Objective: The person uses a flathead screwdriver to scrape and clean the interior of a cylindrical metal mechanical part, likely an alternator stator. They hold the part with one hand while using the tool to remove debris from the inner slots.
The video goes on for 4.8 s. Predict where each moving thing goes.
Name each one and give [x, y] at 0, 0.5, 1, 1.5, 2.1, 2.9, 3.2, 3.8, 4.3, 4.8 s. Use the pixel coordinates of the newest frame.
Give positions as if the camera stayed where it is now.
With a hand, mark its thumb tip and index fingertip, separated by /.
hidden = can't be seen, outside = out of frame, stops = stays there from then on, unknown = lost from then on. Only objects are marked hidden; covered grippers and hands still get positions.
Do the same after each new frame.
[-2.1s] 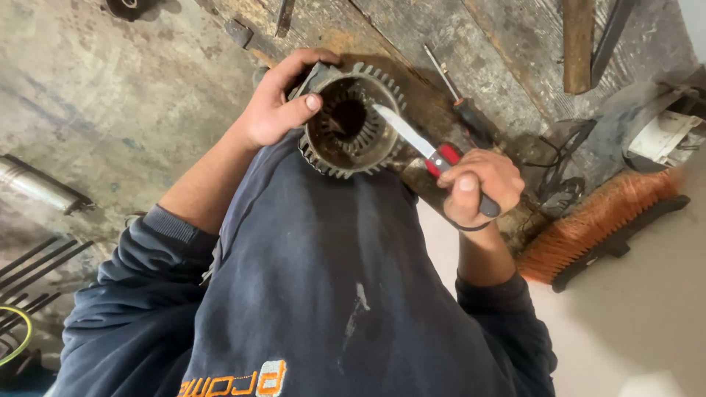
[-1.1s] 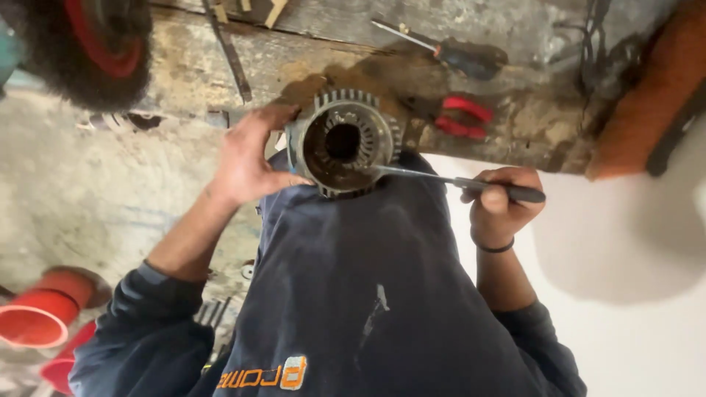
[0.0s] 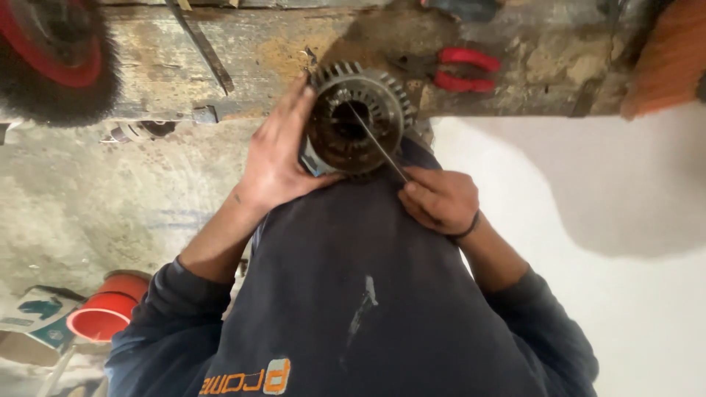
finned cylindrical metal stator housing: [355, 122] [367, 119] [373, 103] [378, 92] [374, 88] [379, 87] [379, 86] [386, 81] [384, 79] [366, 84]
knife with black handle: [399, 172] [410, 172] [417, 150] [430, 145] [416, 133] [410, 131] [413, 130] [444, 140] [418, 125] [448, 118]
left hand: [344, 173]/[305, 89] [344, 180]/[325, 81] [388, 47]/[401, 54] [390, 22]/[400, 32] [383, 19]/[396, 28] [374, 13]/[386, 27] [373, 5]/[382, 23] [364, 5]/[376, 19] [366, 22]/[375, 12] [332, 69]/[341, 51]
right hand: [401, 189]/[408, 185] [416, 195]/[422, 190] [413, 161]/[428, 152] [431, 164]/[446, 159] [414, 146]/[430, 146] [410, 147]/[425, 145] [411, 149]/[428, 147] [442, 158]/[445, 157] [424, 147]/[438, 149] [445, 129]/[456, 125]

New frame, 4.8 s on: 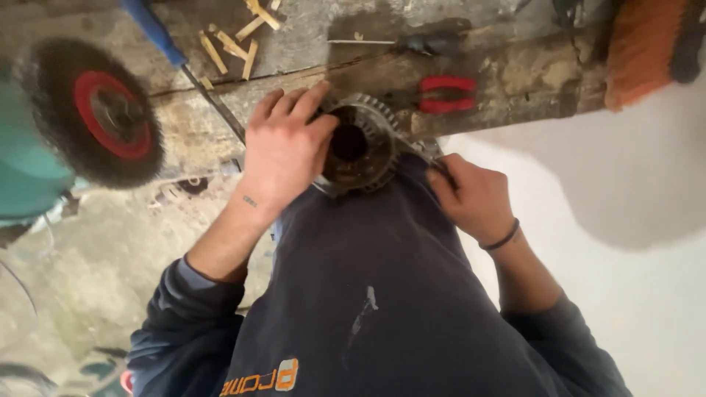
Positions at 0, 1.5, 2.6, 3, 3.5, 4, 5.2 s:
finned cylindrical metal stator housing: [354, 144] [300, 152] [300, 146] stops
knife with black handle: [430, 162] [350, 173] [330, 173] stops
left hand: [326, 136]/[331, 122] [345, 177]/[329, 150] [339, 176]/[321, 151] stops
right hand: [429, 172]/[439, 168] [368, 196]/[359, 179] [347, 199]/[337, 186] stops

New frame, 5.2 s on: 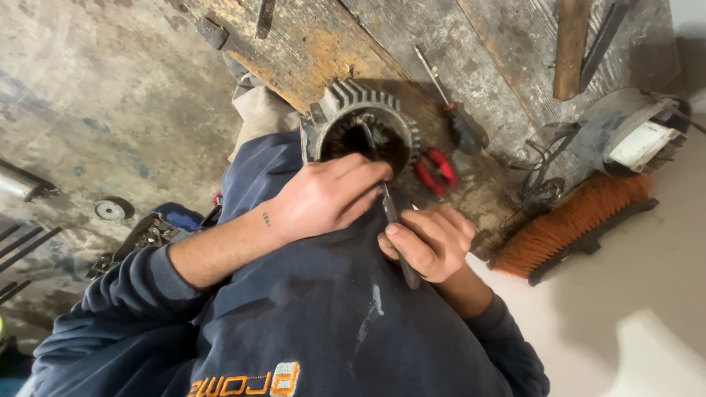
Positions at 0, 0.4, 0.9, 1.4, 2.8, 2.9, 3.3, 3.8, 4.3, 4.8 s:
finned cylindrical metal stator housing: [362, 133] [362, 133] [361, 132] [370, 132] [373, 168] [374, 167] [374, 168] [367, 165] stops
knife with black handle: [389, 204] [389, 204] [401, 198] [397, 201] [334, 222] [335, 221] [336, 221] [341, 223] stops
left hand: [374, 195]/[387, 169] [375, 195]/[388, 169] [375, 193]/[400, 167] [375, 193]/[407, 162] [328, 207]/[363, 212] [326, 207]/[362, 211] [328, 208]/[364, 208] [322, 202]/[356, 201] stops
right hand: [377, 233]/[393, 225] [377, 230]/[393, 225] [400, 217]/[415, 222] [388, 224]/[407, 224] [322, 244]/[334, 235] [324, 242]/[335, 233] [321, 239]/[338, 232] [323, 236]/[342, 232] [318, 242]/[337, 237] [325, 241]/[342, 234]

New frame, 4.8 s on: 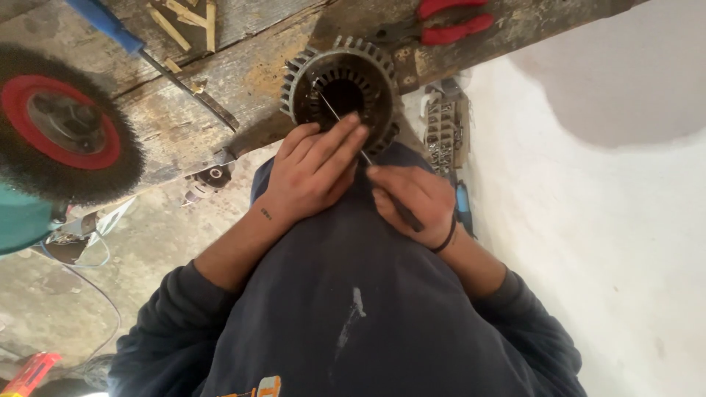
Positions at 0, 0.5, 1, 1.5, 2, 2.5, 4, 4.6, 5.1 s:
finned cylindrical metal stator housing: [341, 95] [337, 96] [333, 97] [336, 97] [337, 99] [338, 98] [336, 110] [342, 105] [347, 105]
knife with black handle: [371, 163] [366, 167] [365, 165] [366, 167] [365, 169] [360, 170] [394, 140] [377, 133] [383, 155]
left hand: [350, 158]/[361, 127] [346, 156]/[359, 124] [346, 154]/[359, 126] [344, 155]/[360, 129] [348, 158]/[360, 130] [349, 158]/[359, 129] [350, 166]/[358, 139] [363, 168]/[361, 144] [357, 164]/[363, 140]
right hand: [376, 187]/[375, 170] [367, 179]/[361, 157] [372, 192]/[369, 175] [371, 192]/[368, 177] [370, 190]/[367, 176] [362, 189]/[360, 177] [411, 155]/[401, 142] [360, 138]/[352, 125] [396, 183]/[389, 168]

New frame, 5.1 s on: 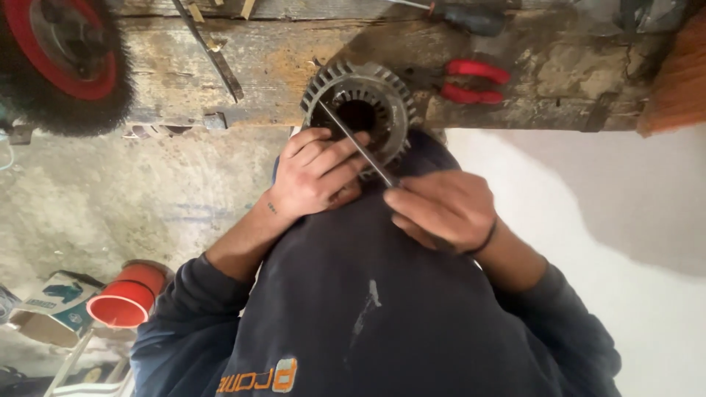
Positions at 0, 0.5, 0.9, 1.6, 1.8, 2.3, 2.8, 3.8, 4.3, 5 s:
finned cylindrical metal stator housing: [357, 117] [357, 118] [358, 124] [355, 122] [353, 122] [352, 117] [366, 115] [365, 108] [347, 120] [333, 113]
knife with black handle: [387, 181] [392, 173] [391, 178] [384, 188] [382, 189] [375, 186] [336, 192] [359, 190] [373, 159] [356, 178]
left hand: [350, 175]/[364, 155] [365, 175]/[380, 142] [371, 174]/[382, 146] [363, 166]/[379, 148] [358, 167]/[377, 146] [358, 166]/[373, 146] [357, 173]/[365, 148] [364, 158]/[367, 122] [302, 159]/[278, 133] [331, 162]/[331, 128]
right hand: [392, 210]/[391, 195] [398, 193]/[395, 180] [396, 193]/[393, 184] [372, 212]/[384, 199] [370, 211]/[381, 197] [362, 207]/[371, 193] [304, 219]/[325, 186] [328, 195]/[335, 165] [348, 156]/[351, 136] [339, 196]/[352, 179]

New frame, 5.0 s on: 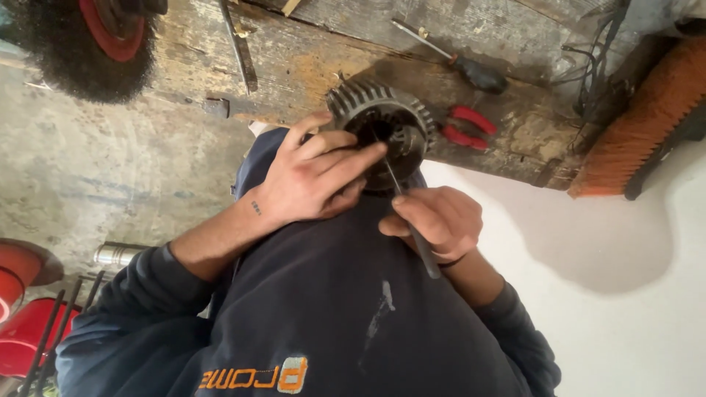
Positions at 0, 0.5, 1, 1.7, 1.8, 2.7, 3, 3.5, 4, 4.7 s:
knife with black handle: [403, 201] [393, 200] [393, 200] [389, 193] [389, 188] [433, 195] [415, 187] [407, 187] [408, 189] [411, 180]
left hand: [357, 178]/[379, 149] [357, 177]/[381, 147] [355, 177]/[381, 151] [353, 176]/[378, 146] [355, 174]/[375, 143] [356, 180]/[373, 163] [362, 193]/[396, 157] [363, 191]/[394, 162] [364, 191]/[397, 159] [364, 193]/[399, 158]
right hand: [377, 214]/[403, 201] [365, 224]/[389, 202] [364, 225]/[389, 203] [360, 206]/[385, 188] [361, 198]/[383, 178] [431, 222]/[447, 202] [403, 192]/[417, 189] [401, 198]/[421, 195] [393, 215]/[424, 195] [405, 214]/[408, 183]

